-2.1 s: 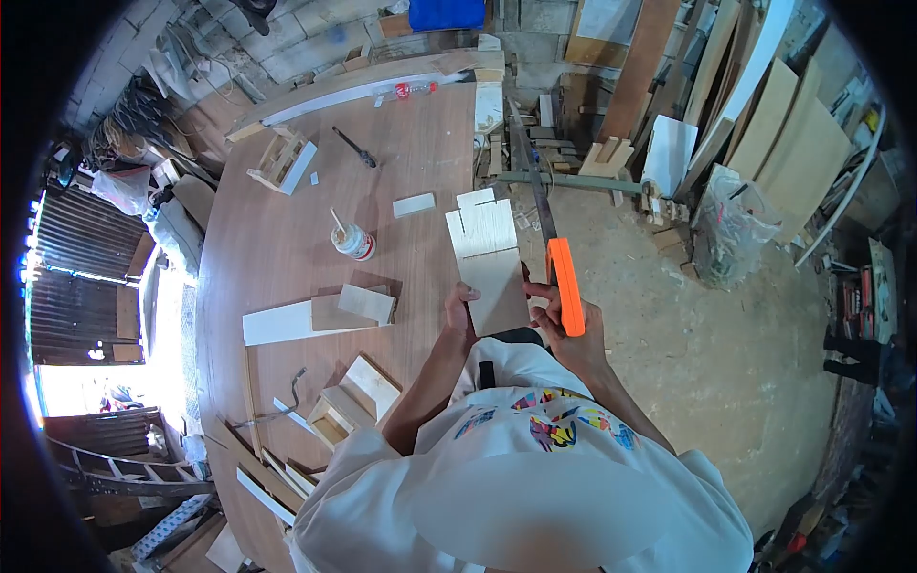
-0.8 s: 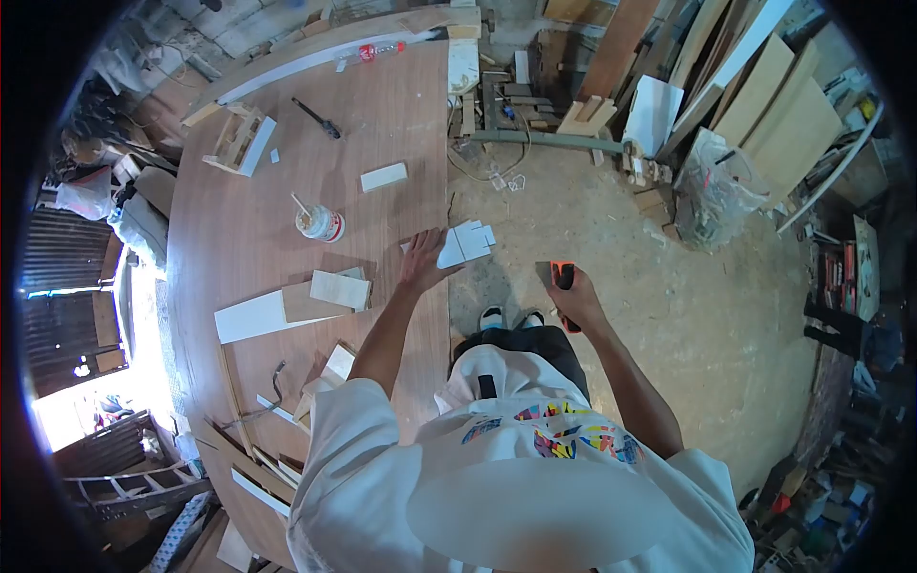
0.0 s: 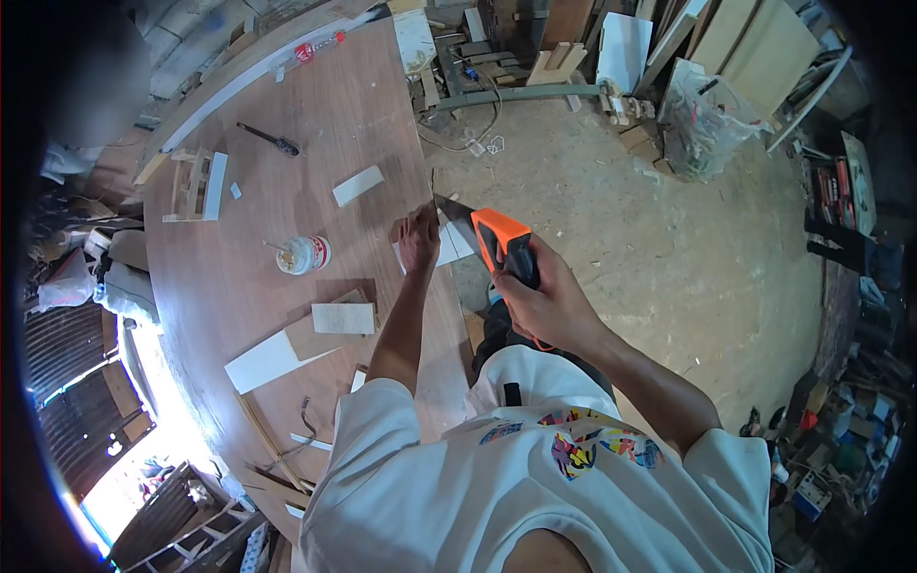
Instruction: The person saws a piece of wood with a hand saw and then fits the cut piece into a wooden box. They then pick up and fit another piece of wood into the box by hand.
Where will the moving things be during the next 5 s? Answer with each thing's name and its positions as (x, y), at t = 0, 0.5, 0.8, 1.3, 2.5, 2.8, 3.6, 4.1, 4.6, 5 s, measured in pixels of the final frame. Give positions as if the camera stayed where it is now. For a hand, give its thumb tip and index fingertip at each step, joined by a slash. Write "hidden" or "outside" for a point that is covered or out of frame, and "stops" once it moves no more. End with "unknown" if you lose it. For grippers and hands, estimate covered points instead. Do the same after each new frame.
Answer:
hand saw with orange handle: (481, 232) (464, 232) (462, 234) (454, 214) (450, 209) (451, 203) (455, 201) (452, 207) (456, 211) (446, 199)
white-faced plywood piece: (438, 245) (435, 245) (432, 239) (420, 242) stops
right hand: (498, 275)/(503, 267) (479, 282)/(482, 269) (463, 277)/(462, 254) (447, 235)/(450, 227) (443, 219)/(444, 215) (445, 217)/(447, 211) (452, 221)/(451, 217) (446, 219)/(447, 213) (457, 213)/(459, 207) (438, 216)/(438, 213)

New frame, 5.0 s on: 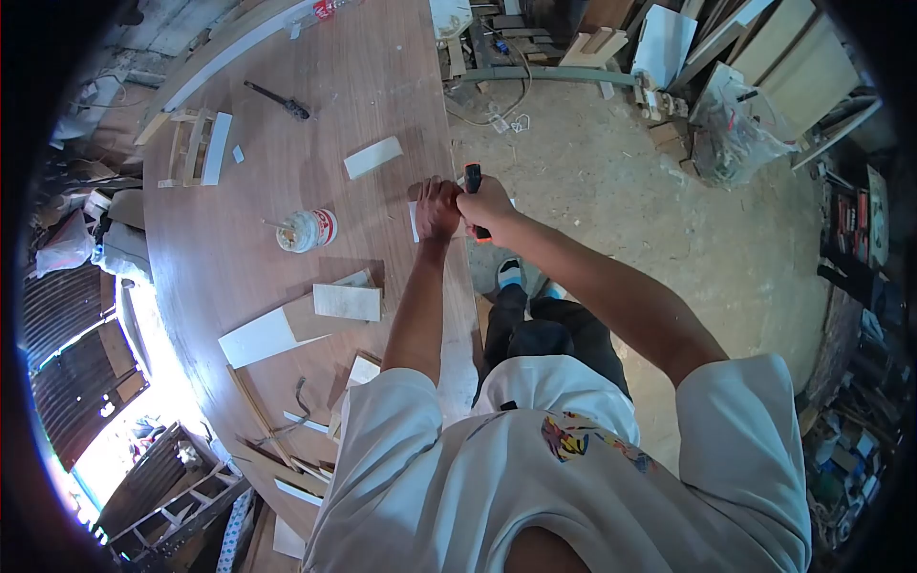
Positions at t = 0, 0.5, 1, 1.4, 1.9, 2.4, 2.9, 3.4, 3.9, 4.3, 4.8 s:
hand saw with orange handle: (473, 183) (482, 198) (484, 176) (476, 183) (478, 187) (488, 205) (478, 179) (478, 181) (490, 207) (485, 200) (560, 206)
right hand: (462, 201)/(462, 198) (473, 216)/(474, 214) (473, 200)/(476, 195) (468, 198)/(468, 198) (467, 198)/(470, 195) (491, 207)/(496, 206) (469, 198)/(471, 196) (464, 198)/(466, 194) (509, 201)/(514, 197) (475, 213)/(476, 210) (574, 256)/(579, 254)

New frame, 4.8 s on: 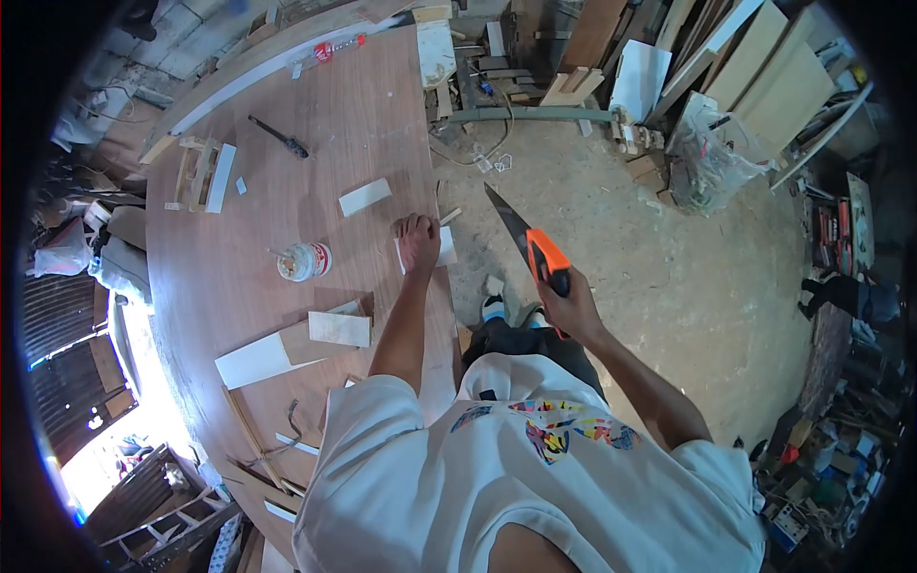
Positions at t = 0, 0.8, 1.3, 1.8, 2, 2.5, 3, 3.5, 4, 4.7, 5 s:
hand saw with orange handle: (527, 241) (583, 238) (488, 158) (475, 149) (467, 146) (419, 178) (381, 216) (364, 250) (365, 264) stops
white-faced plywood piece: (427, 249) (440, 260) (474, 260) (478, 233) (462, 246) (434, 326) (410, 403) (372, 450) (384, 443) (398, 418) (384, 421)
left hand: (436, 220)/(430, 223) (440, 255)/(438, 239) (416, 250)/(481, 215) (421, 241)/(466, 199) (414, 263)/(444, 207) (402, 362)/(406, 293) (393, 430)/(389, 389) (395, 442)/(354, 468) (411, 439)/(362, 455) (397, 428)/(391, 425) (394, 419)/(397, 414)
right hand: (540, 285)/(545, 282) (560, 324)/(570, 319) (555, 279)/(562, 269) (548, 240)/(545, 227) (535, 222)/(533, 214) (491, 236)/(480, 219) (442, 276)/(422, 262) (406, 302)/(386, 284) (393, 385)/(385, 376) (409, 418)/(391, 412) (392, 422)/(376, 424)

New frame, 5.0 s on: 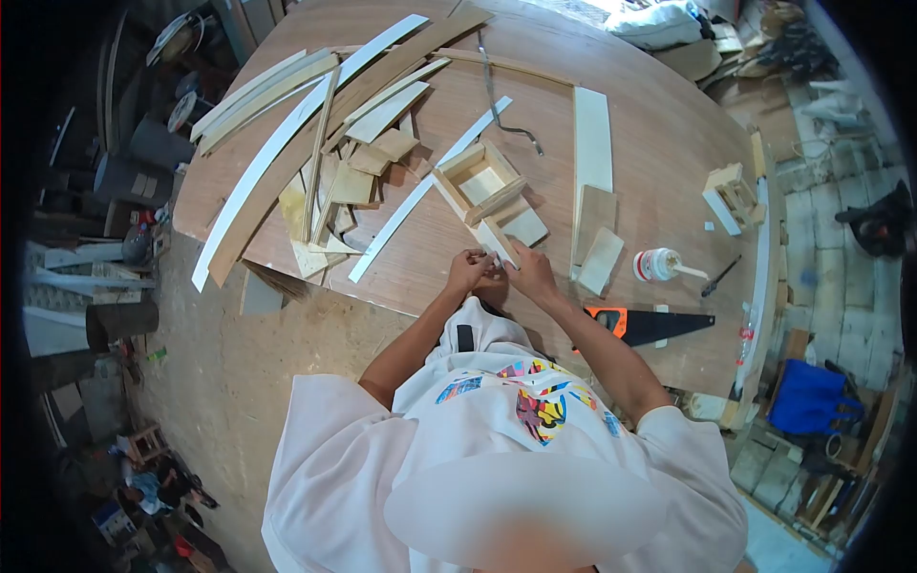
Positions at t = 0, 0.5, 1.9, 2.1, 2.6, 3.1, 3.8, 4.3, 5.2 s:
white-faced plywood piece: (497, 245) (491, 243) (488, 245) (490, 252) (547, 307) (512, 273) (528, 281) (553, 295) (553, 246)
open wooden box with extended base: (489, 193) (489, 193) (489, 193) (489, 190) (491, 195) (486, 196) (493, 223) (501, 242) (502, 231)
left hand: (491, 254)/(482, 251) (487, 246)/(484, 248) (479, 242)/(466, 221) (455, 218)/(442, 197) (437, 198)/(437, 177) (435, 196)/(437, 186) (440, 242)/(438, 232) (460, 255)/(445, 250) (462, 238)/(442, 236)
right hand: (505, 262)/(508, 242) (495, 259)/(501, 249) (492, 261)/(493, 242) (502, 269)/(506, 252) (550, 320)/(552, 313) (524, 276)/(520, 272) (538, 285)/(539, 273) (566, 299)/(565, 285) (561, 245)/(566, 238)

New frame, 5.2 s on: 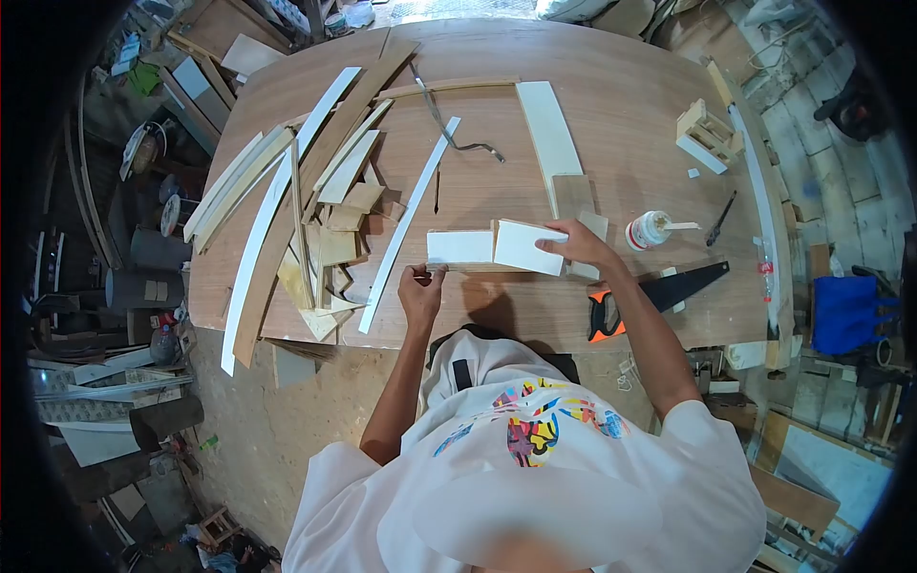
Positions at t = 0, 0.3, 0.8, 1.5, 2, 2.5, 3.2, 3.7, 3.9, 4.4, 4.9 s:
right hand: (535, 245)/(542, 235) (532, 238)/(533, 226) (532, 243)/(531, 233) (533, 245)/(537, 238) (532, 242)/(533, 229) (535, 240)/(536, 230) (534, 242)/(536, 229) (541, 259)/(541, 217) (541, 259)/(544, 220) (541, 256)/(541, 228) (549, 263)/(526, 245)

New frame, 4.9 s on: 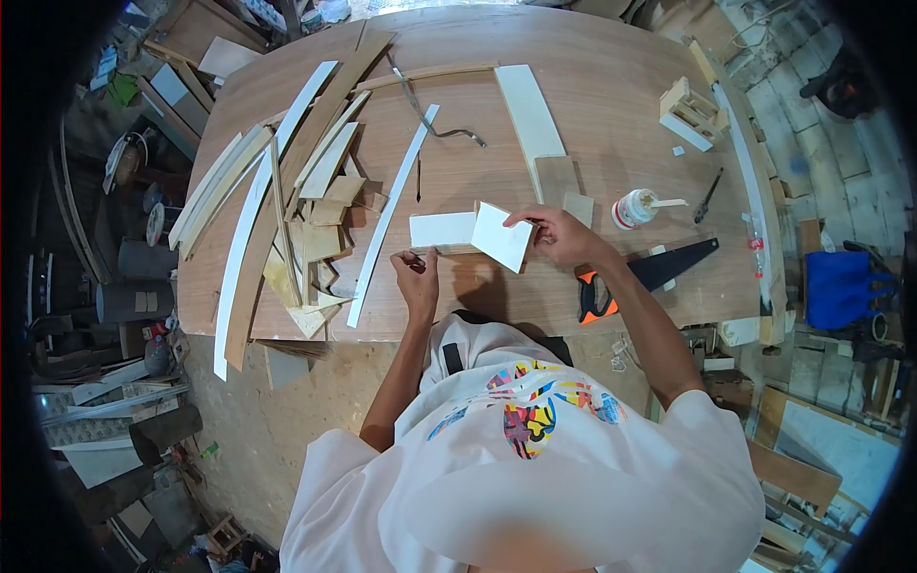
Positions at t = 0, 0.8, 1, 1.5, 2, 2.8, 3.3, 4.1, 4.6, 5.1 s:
white-faced plywood piece: (503, 236) (519, 211) (519, 220) (517, 225) (516, 225) (514, 233) stops
right hand: (535, 245)/(509, 228) (513, 184)/(513, 182) (516, 210)/(510, 187) (523, 225)/(517, 196) (515, 219)/(504, 200) (514, 230)/(504, 210) (513, 227)/(502, 209) stops

